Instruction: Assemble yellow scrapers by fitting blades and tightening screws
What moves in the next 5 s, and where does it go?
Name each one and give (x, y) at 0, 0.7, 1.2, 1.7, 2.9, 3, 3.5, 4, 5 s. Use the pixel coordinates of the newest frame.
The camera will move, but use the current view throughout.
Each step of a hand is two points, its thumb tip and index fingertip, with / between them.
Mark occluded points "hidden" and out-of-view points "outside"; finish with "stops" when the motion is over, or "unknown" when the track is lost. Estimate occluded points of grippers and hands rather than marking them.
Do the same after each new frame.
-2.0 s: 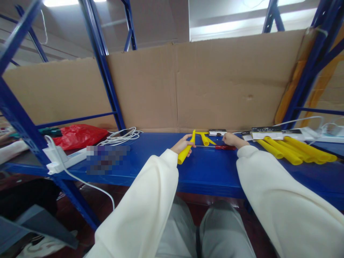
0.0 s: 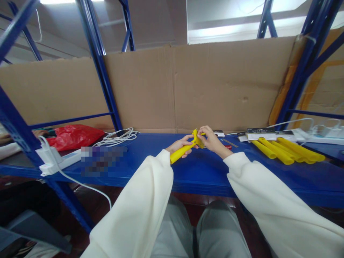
red-handled screwdriver: (227, 148) (227, 148) (227, 148) (227, 148) (215, 139) (216, 139) (216, 138) (215, 138) (213, 141)
left hand: (194, 142)/(197, 135) (195, 143)/(197, 135) (195, 144)/(197, 136) (191, 142)/(192, 133) (183, 140)/(181, 133) (184, 139)/(181, 133) stops
right hand: (198, 135)/(199, 136) (197, 136)/(198, 134) (195, 137)/(195, 136) (198, 132)/(197, 133) (218, 142)/(219, 141) (218, 142)/(219, 141) (217, 141)/(219, 141) (217, 141)/(219, 140) (212, 146)/(218, 145)

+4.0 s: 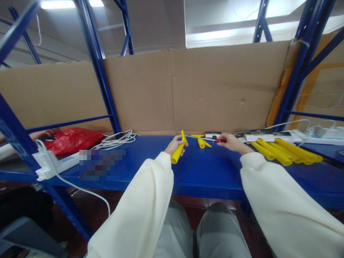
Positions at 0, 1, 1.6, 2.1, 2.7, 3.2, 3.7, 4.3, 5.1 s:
right hand: (216, 143)/(218, 142) (212, 148)/(217, 147) (211, 149)/(216, 149) (214, 146)/(216, 144) (213, 144)/(215, 142) (213, 146)/(215, 144) stops

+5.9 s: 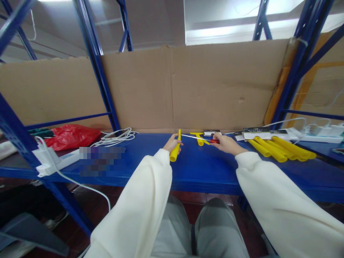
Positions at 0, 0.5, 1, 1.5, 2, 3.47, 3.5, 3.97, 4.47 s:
red-handled screwdriver: (210, 140) (210, 141) (210, 142) (209, 141) (209, 140) (211, 143) (211, 143) (211, 144) (213, 148)
right hand: (211, 143)/(212, 141) (210, 144)/(211, 141) (210, 144)/(210, 141) (211, 143)/(210, 142) (211, 142)/(210, 141) (211, 143)/(211, 145) (211, 143)/(211, 145) (212, 146)/(212, 147) (214, 148)/(214, 149)

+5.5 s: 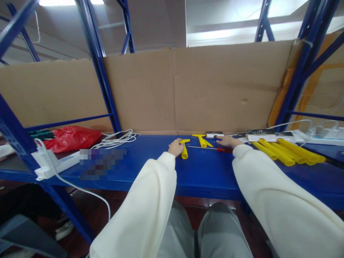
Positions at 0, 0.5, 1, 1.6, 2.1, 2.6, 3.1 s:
black and white packaging card: (214, 135) (215, 130) (216, 125) (193, 131) (199, 126) (197, 128) (197, 129)
left hand: (183, 144)/(184, 140) (184, 144)/(186, 142) (185, 141)/(186, 139) (185, 137)/(187, 135) (183, 137)/(175, 132) (187, 150)/(185, 149) (188, 151)/(185, 152)

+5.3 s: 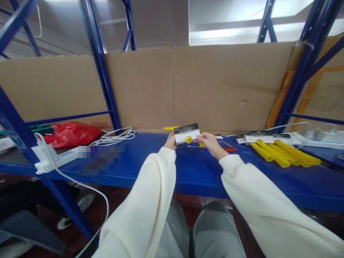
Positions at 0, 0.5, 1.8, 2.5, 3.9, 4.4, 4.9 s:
yellow T-shaped scraper: hidden (191, 143) (202, 151) (192, 155) (189, 152) (188, 150) (186, 147)
black and white packaging card: (187, 133) (188, 133) (193, 134) (192, 136) (196, 135) (196, 135) (192, 132)
right hand: (193, 135)/(198, 138) (193, 134)/(199, 138) (199, 135)/(205, 136) (197, 136)/(203, 137) (200, 136)/(209, 137) (200, 137)/(208, 138) (202, 131)/(207, 134)

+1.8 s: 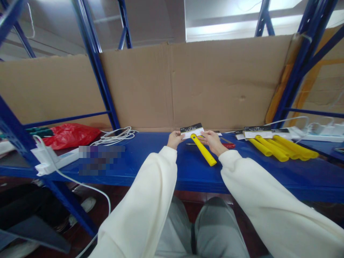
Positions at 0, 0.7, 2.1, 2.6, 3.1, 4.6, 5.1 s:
yellow T-shaped scraper: (202, 148) (192, 152) (189, 149) (188, 147) (185, 145) (230, 130) hidden
black and white packaging card: (192, 131) (191, 133) (196, 132) (196, 132) (191, 130) (227, 112) hidden
left hand: (187, 135)/(180, 133) (184, 135)/(177, 132) (194, 138)/(186, 135) (194, 148)/(193, 136) unknown
right hand: (199, 132)/(205, 133) (196, 134)/(203, 135) (200, 133)/(208, 134) (199, 134)/(207, 135) (201, 128)/(207, 131) (222, 126)/(221, 119) unknown

